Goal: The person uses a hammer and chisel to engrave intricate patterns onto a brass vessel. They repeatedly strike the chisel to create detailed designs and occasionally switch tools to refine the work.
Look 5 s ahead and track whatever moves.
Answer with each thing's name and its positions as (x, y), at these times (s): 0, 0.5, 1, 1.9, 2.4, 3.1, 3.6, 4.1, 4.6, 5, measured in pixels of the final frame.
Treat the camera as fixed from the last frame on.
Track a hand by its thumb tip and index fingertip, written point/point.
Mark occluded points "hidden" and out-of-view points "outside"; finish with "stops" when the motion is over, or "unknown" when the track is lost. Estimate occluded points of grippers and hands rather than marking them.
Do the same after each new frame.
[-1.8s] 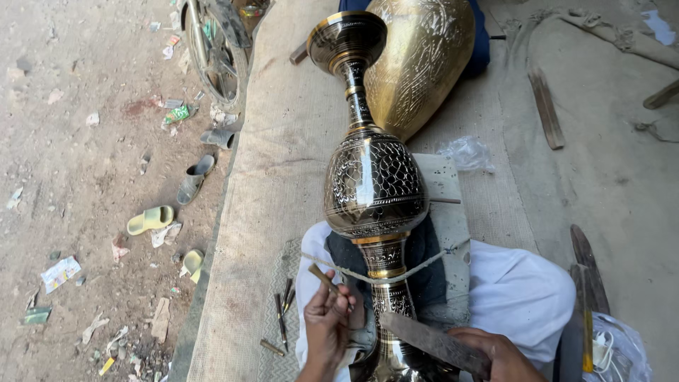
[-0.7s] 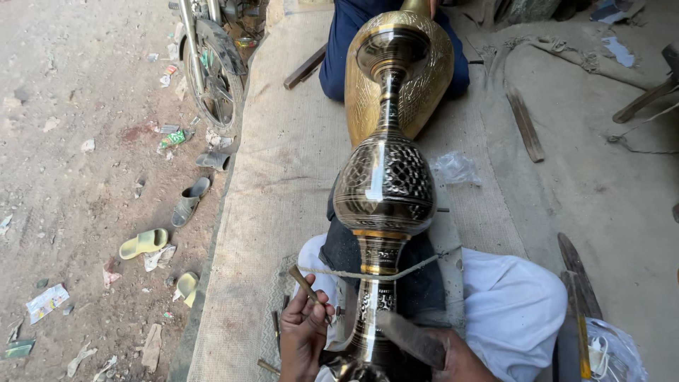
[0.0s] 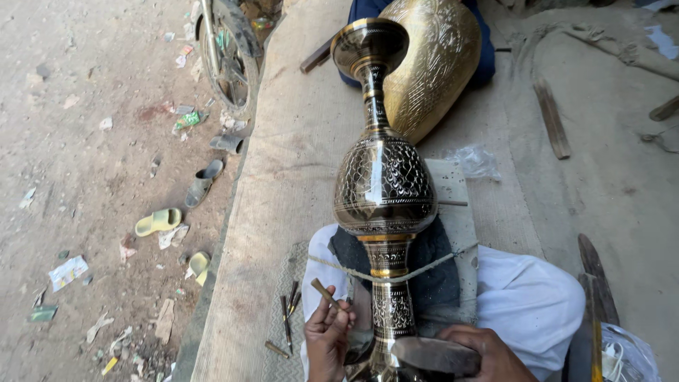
small metal chisel: (326, 294) (321, 247) (375, 169) (423, 184) (443, 203) (383, 163) (379, 175) (361, 190) (386, 168) (395, 175)
flat wooden striking stick: (437, 355) (454, 316) (472, 185) (545, 135) (515, 232) (510, 179) (498, 113) (469, 100) (503, 164) (491, 146)
left hand: (345, 312)/(333, 287) (338, 270)/(325, 242) (385, 190)/(374, 158) (394, 200)/(428, 174) (417, 209)/(446, 199) (389, 185)/(378, 149) (379, 197)/(375, 161) (379, 203)/(350, 173) (392, 195)/(392, 161) (393, 195)/(404, 170)
right hand: outside/(437, 350) (452, 370)/(445, 335) (486, 222)/(493, 196) (524, 188)/(529, 161) (518, 252)/(526, 239) (533, 192)/(513, 171) (522, 125)/(479, 102) (508, 110)/(464, 86) (529, 167)/(504, 158) (514, 163)/(501, 121)

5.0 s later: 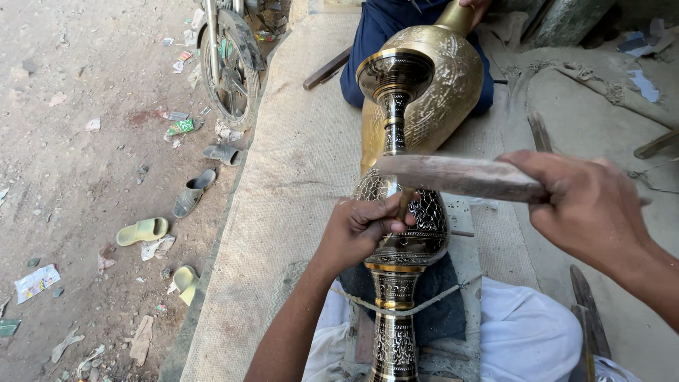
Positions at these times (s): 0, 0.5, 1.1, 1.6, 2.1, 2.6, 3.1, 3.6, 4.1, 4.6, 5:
small metal chisel: (404, 204) (380, 203) (362, 213) (406, 195) (413, 198) (438, 214) (450, 240) (343, 185) (398, 205) (408, 212) (435, 223)
flat wooden striking stick: (499, 180) (483, 151) (488, 150) (527, 173) (518, 122) (525, 209) (537, 254) (543, 278) (487, 229) (505, 162) (602, 178)
left hand: (400, 224)/(414, 199) (385, 221)/(388, 195) (380, 227)/(364, 201) (398, 219)/(405, 185) (401, 217)/(412, 191) (408, 230)/(437, 206) (407, 242)/(452, 233) (363, 211)/(346, 177) (394, 226)/(396, 193) (392, 230)/(409, 203) (401, 241)/(436, 213)
right hand: (522, 198)/(510, 157) (519, 172)/(496, 152) (520, 154)/(480, 143) (549, 181)/(529, 170) (526, 196)/(517, 161) (535, 226)/(545, 197) (544, 252)/(554, 252) (501, 292)/(518, 283) (511, 252)/(502, 216) (537, 206)/(522, 181) (538, 237)/(543, 214)

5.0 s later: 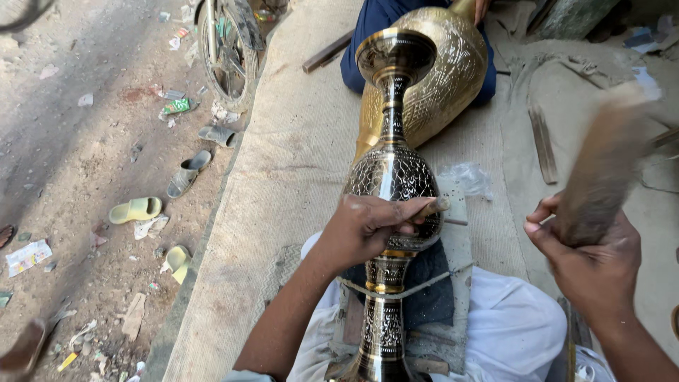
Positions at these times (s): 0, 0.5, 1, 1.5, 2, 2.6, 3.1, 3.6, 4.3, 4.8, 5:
small metal chisel: (430, 209) (424, 229) (401, 194) (383, 200) (367, 207) (373, 221) (324, 287) (318, 281) (320, 283) (323, 289) (323, 283)
flat wooden striking stick: (599, 170) (553, 228) (502, 193) (480, 138) (446, 136) (480, 198) (401, 328) hidden hidden hidden (401, 340)
left hand: (394, 227)/(431, 199) (389, 228)/(424, 215) (388, 210)/(402, 180) (378, 219)/(386, 187) (375, 216)/(365, 189) (373, 231)/(378, 212) (341, 308)/(330, 279) (334, 298)/(323, 274) (337, 298)/(327, 271) (340, 309)/(330, 281) (340, 305)/(330, 274)
right hand: (531, 227)/(538, 204) (532, 240)/(542, 216) (530, 214)/(513, 185) (528, 160)/(497, 131) (528, 162)/(485, 139) (540, 223)/(517, 195) (419, 348)/(421, 332) (406, 340)/(410, 327) (405, 337)/(408, 326) (405, 334)/(408, 324) (416, 335)/(419, 324)

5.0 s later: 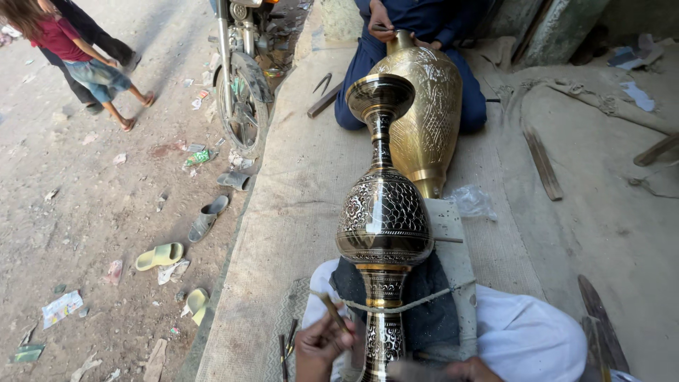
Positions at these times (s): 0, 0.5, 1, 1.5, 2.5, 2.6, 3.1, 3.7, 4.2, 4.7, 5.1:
small metal chisel: (334, 313) (383, 194) (377, 198) (379, 203) (437, 236) (437, 239) (441, 255) (378, 199) (381, 202) (370, 211) (369, 219)
flat wooden striking stick: (419, 371) (464, 249) (487, 118) (464, 163) (506, 267) (569, 280) (492, 275) (486, 230) (471, 174) (477, 178) (490, 175)
left hand: (352, 336)/(341, 304) (392, 219)/(384, 185) (382, 222)/(379, 189) (377, 225)/(379, 195) (410, 245)/(438, 229) (413, 245)/(442, 233) (416, 252)/(444, 247) (385, 222)/(377, 189) (378, 222)/(383, 194) (373, 228)/(372, 200) (370, 234)/(370, 204)
right hand: (434, 365)/(437, 353) (477, 276)/(488, 254) (491, 183)/(492, 153) (490, 182)/(474, 168) (496, 284)/(510, 274) (496, 283)/(511, 281) (490, 284)/(505, 273) (503, 248)/(490, 216) (490, 184)/(472, 168) (501, 186)/(470, 173) (498, 177)/(459, 156)

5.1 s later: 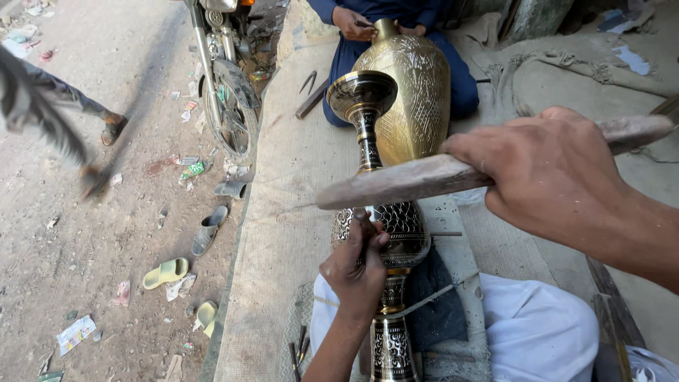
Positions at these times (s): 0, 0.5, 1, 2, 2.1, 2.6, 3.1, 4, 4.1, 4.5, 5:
small metal chisel: (364, 222) (361, 216) (380, 200) (352, 224) (348, 218) (384, 199) (400, 208) (428, 225) (429, 233) (433, 240) (401, 209)
flat wooden striking stick: (483, 167) (488, 172) (459, 156) (461, 155) (477, 139) (489, 182) (489, 162) (513, 231) (603, 233) (609, 270) (484, 237)
left hand: (367, 236)/(363, 207) (377, 229)/(365, 203) (384, 223)/(388, 203) (366, 233)/(350, 208) (368, 231)/(350, 205) (387, 223)/(389, 194) (389, 229)/(402, 204) (397, 240)/(426, 220) (400, 243)/(428, 225) (404, 247)/(432, 233) (391, 231)/(401, 204)
right hand: (490, 168)/(449, 150) (522, 176)/(503, 167) (479, 204)/(472, 180) (475, 156)/(460, 153) (505, 145)/(486, 139) (499, 195)/(479, 180) (500, 201)/(491, 173) (524, 254)/(531, 241) (524, 253)/(538, 246) (519, 260)/(530, 263) (504, 250)/(499, 227)

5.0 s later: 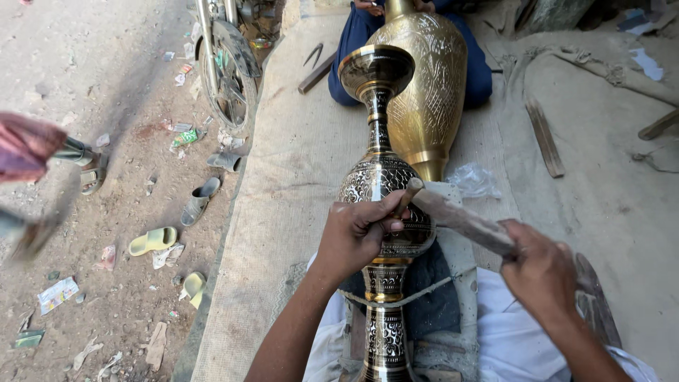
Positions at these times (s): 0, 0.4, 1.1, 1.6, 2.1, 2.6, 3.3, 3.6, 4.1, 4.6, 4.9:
small metal chisel: (406, 197) (392, 204) (361, 223) (387, 204) (402, 208) (419, 228) (323, 302) (323, 303) (318, 272) (375, 187) (372, 192)
flat wooden striking stick: (483, 231) (504, 120) (473, 177) (522, 194) (505, 171) (518, 230) (420, 361) (383, 375) (412, 361) (466, 219) (473, 96)
left hand: (394, 218)/(407, 192) (378, 218)/(396, 196) (366, 231)/(358, 208) (372, 226)/(385, 196) (383, 224)/(403, 206) (381, 238)/(420, 216) (339, 322)/(332, 296) (342, 322)/(331, 297) (335, 298)/(327, 269) (387, 212)/(376, 178) (383, 212)/(372, 179)
right hand: (502, 246)/(500, 222) (508, 192)/(500, 172) (510, 185)/(474, 159) (521, 189)/(509, 179) (511, 211)/(509, 184) (525, 237)/(539, 218) outside/(423, 366) (421, 379)/(414, 375) outside/(420, 354) (483, 251)/(490, 226) (496, 173)/(488, 146)

